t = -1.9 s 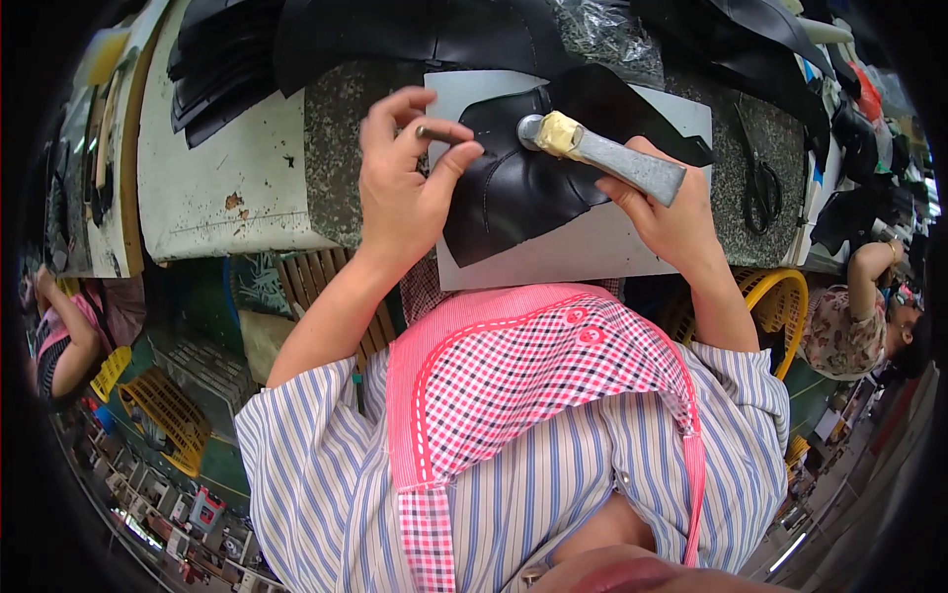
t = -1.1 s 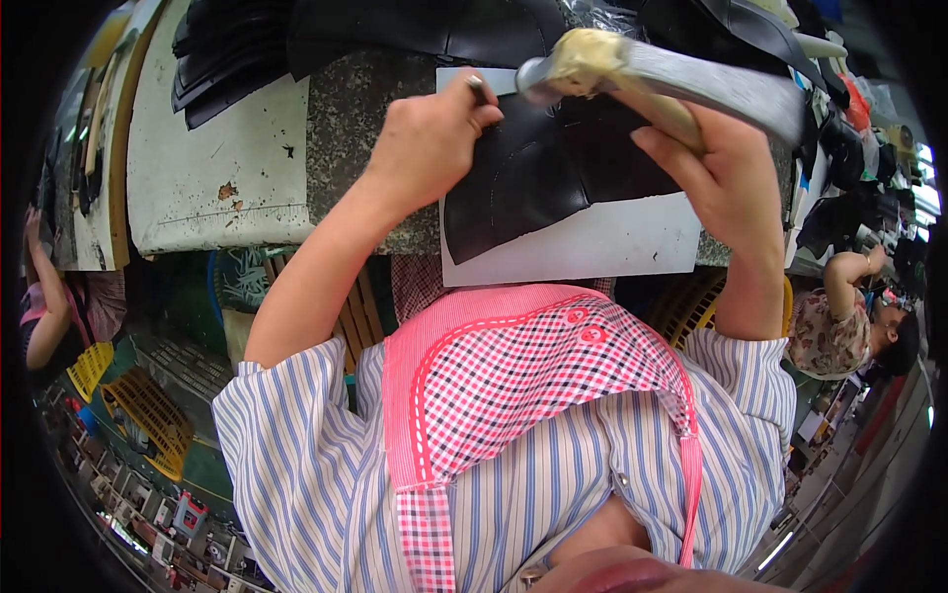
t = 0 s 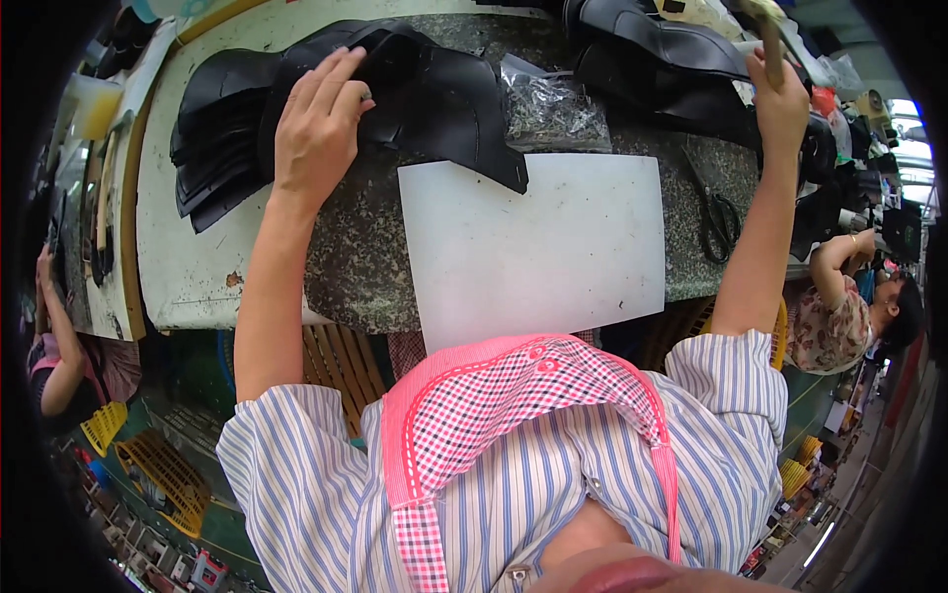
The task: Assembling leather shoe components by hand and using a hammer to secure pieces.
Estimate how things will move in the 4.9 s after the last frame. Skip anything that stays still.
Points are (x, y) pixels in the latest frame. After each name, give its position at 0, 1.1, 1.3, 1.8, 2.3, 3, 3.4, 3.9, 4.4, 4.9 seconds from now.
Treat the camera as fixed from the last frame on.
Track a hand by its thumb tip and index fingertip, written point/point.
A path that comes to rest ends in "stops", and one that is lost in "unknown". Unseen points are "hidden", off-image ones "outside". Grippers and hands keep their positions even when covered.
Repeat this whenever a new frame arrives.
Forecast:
hammer with taped head: (769, 33) (649, 125) (541, 144) (564, 115) (776, 42) (549, 232) (767, 111) (632, 70) (669, 68) (765, 101)
thin metal punch: hidden (431, 168) (433, 168) (436, 168) (335, 37) (421, 168) (444, 159) (442, 167) (331, 79) (344, 82)
black leather shoe upper: (415, 96) (525, 212) (517, 222) (522, 210) (672, 69) hidden hidden hidden hidden hidden
black leather shoe upper: hidden (384, 114) (384, 114) (384, 114) (443, 80) (511, 210) (527, 205) (523, 208) (565, 134) hidden
black leather shoe upper: hidden hidden hidden hidden hidden (356, 114) (356, 114) (356, 114) (356, 114) (464, 100)
left hand: (360, 95)/(357, 84) (443, 176)/(443, 171) (465, 195)/(459, 184) (442, 180)/(441, 169) (367, 51)/(365, 47) (437, 172)/(432, 166) (456, 177)/(452, 166) (437, 178)/(442, 172) (334, 99)/(323, 90) (358, 85)/(361, 73)
right hand: (748, 57)/(759, 61) (635, 198)/(640, 175) (553, 198)/(577, 181) (577, 186)/(584, 153) (740, 48)/(761, 53) (580, 249)/(591, 232) (698, 173)/(686, 164) (569, 165)/(578, 131) (640, 108)/(658, 83) (750, 160)/(734, 130)

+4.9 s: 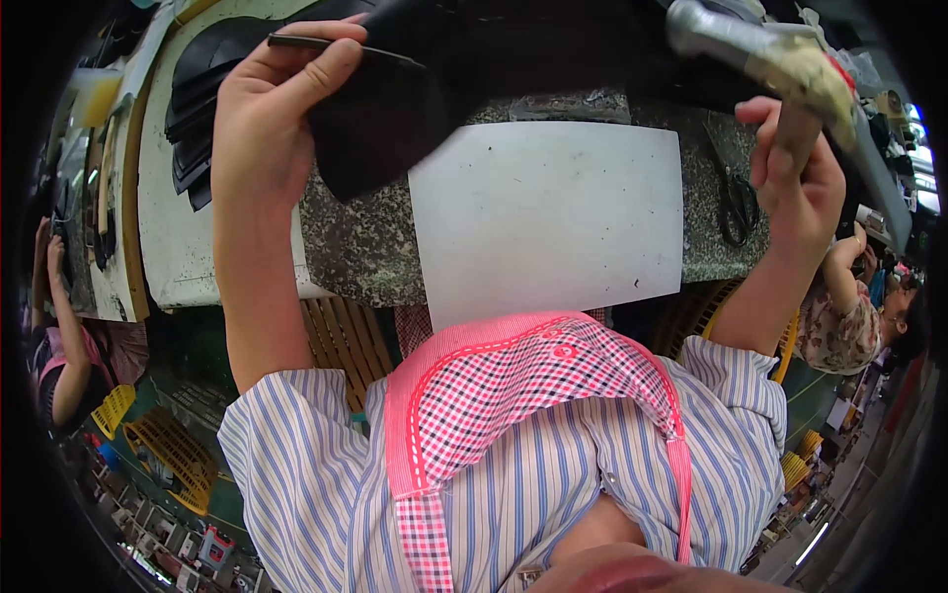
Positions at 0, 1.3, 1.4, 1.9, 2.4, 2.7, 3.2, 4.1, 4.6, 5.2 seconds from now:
hammer with taped head: (797, 86) (636, 94) (799, 88) (640, 102) outside (801, 46) (686, 146) (558, 224) (649, 205) (562, 189)
thin metal punch: (341, 49) (426, 160) (434, 150) (391, 105) (349, 64) (343, 58) (373, 30) (390, 113) (448, 103) (419, 155)
black leather shoe upper: (474, 67) (525, 196) (535, 191) (558, 176) (673, 17) (678, 14) hidden hidden hidden hidden
stack of black leather uppers: (200, 133) (200, 133) (200, 133) (282, 77) (344, 106) (318, 123) stops
black leather shoe upper: hidden hidden hidden hidden (390, 92) (388, 92) (403, 94) (500, 164) (531, 169) (537, 170)
left hand: (356, 52)/(360, 40) (435, 171)/(434, 169) (441, 168)/(445, 164) outside (355, 83)/(340, 72) (343, 76)/(332, 60) (368, 40)/(371, 31) (400, 111)/(407, 107) (454, 95)/(461, 96) (439, 163)/(436, 158)
right hand: (781, 146)/(763, 113) (624, 184)/(625, 157) (714, 164)/(703, 142) (619, 154)/(635, 138) (750, 10)/(757, 21) (764, 73)/(739, 61) (666, 196)/(662, 204) (572, 256)/(575, 230) (634, 254)/(627, 226) (571, 229)/(572, 204)

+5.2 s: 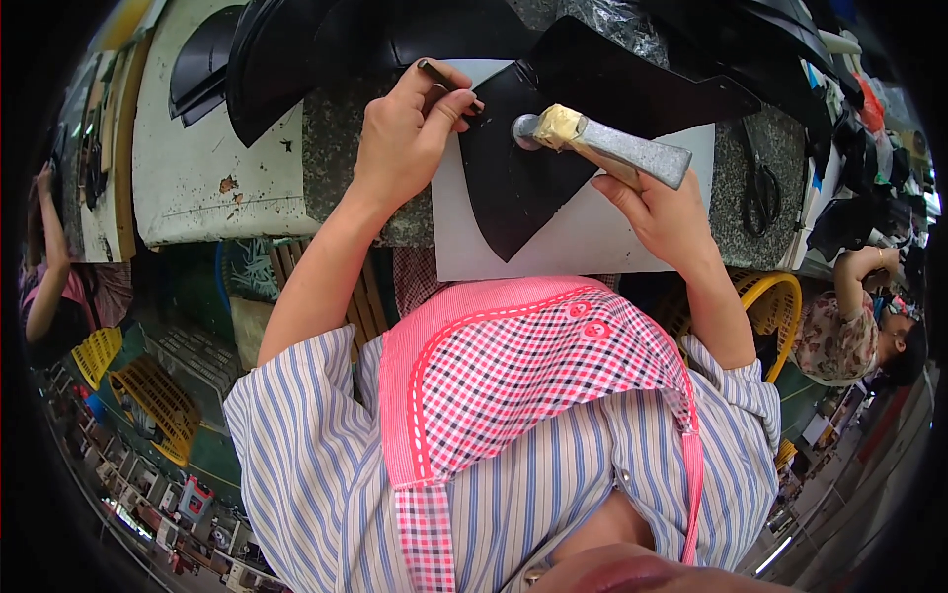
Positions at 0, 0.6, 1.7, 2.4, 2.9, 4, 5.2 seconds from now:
hammer with taped head: (595, 142) (718, 12) hidden (643, 144) (603, 151) (638, 22) (601, 157)
thin metal punch: (447, 85) (465, 87) outside (446, 94) (435, 77) outside (467, 79)
black leather shoe upper: (570, 119) (565, 122) (747, 20) hidden hidden hidden hidden
black leather shoe upper: (378, 36) (378, 36) (399, 12) (559, 137) (560, 110) (561, 106) hidden
black leather shoe upper: hidden hidden hidden (374, 23) (374, 23) (374, 23) (534, 147)
left hand: (468, 95)/(465, 90) (475, 97)/(473, 95) outside (460, 94)/(459, 84) (447, 77)/(449, 77) outside (481, 92)/(478, 81)
right hand: (600, 184)/(603, 159) (688, 82)/(686, 34) (830, 20)/(832, 21) (636, 198)/(636, 168) (609, 186)/(616, 167) (636, 76)/(656, 52) (627, 171)/(647, 162)

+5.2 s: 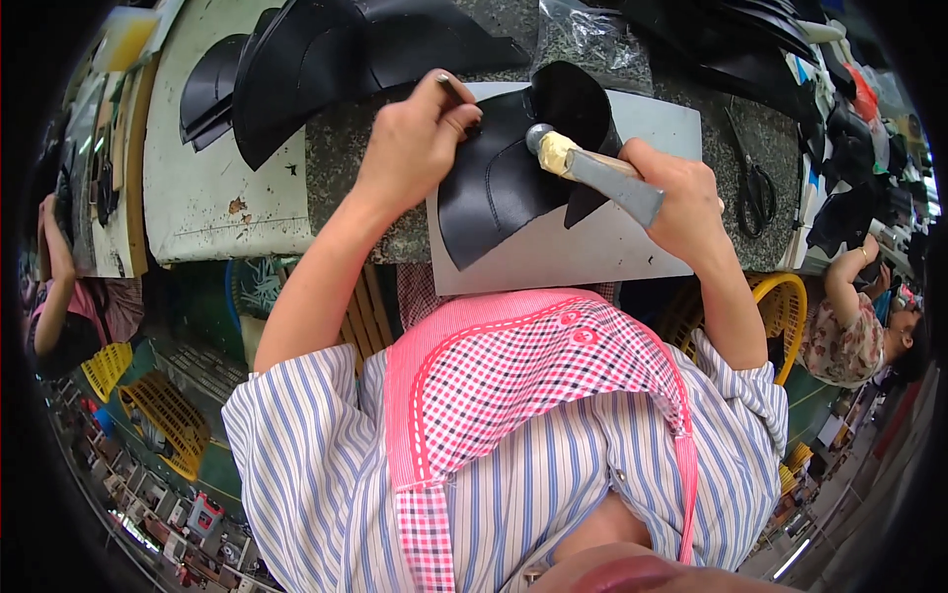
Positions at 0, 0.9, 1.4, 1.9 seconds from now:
hammer with taped head: (590, 169) (797, 23) (729, 60) hidden
thin metal punch: (456, 101) (479, 105) (398, 48) (318, 5)
black leather shoe upper: (526, 163) (571, 158) (598, 91) (725, 25)
black leather shoe upper: (370, 52) (370, 52) (370, 52) (387, 77)
left hand: (470, 113)/(467, 103) (475, 112)/(476, 111) (381, 1)/outside (330, 10)/(323, 10)
right hand: (616, 182)/(635, 171) (676, 93)/(676, 55) (679, 107)/(701, 87) (847, 46)/(840, 54)

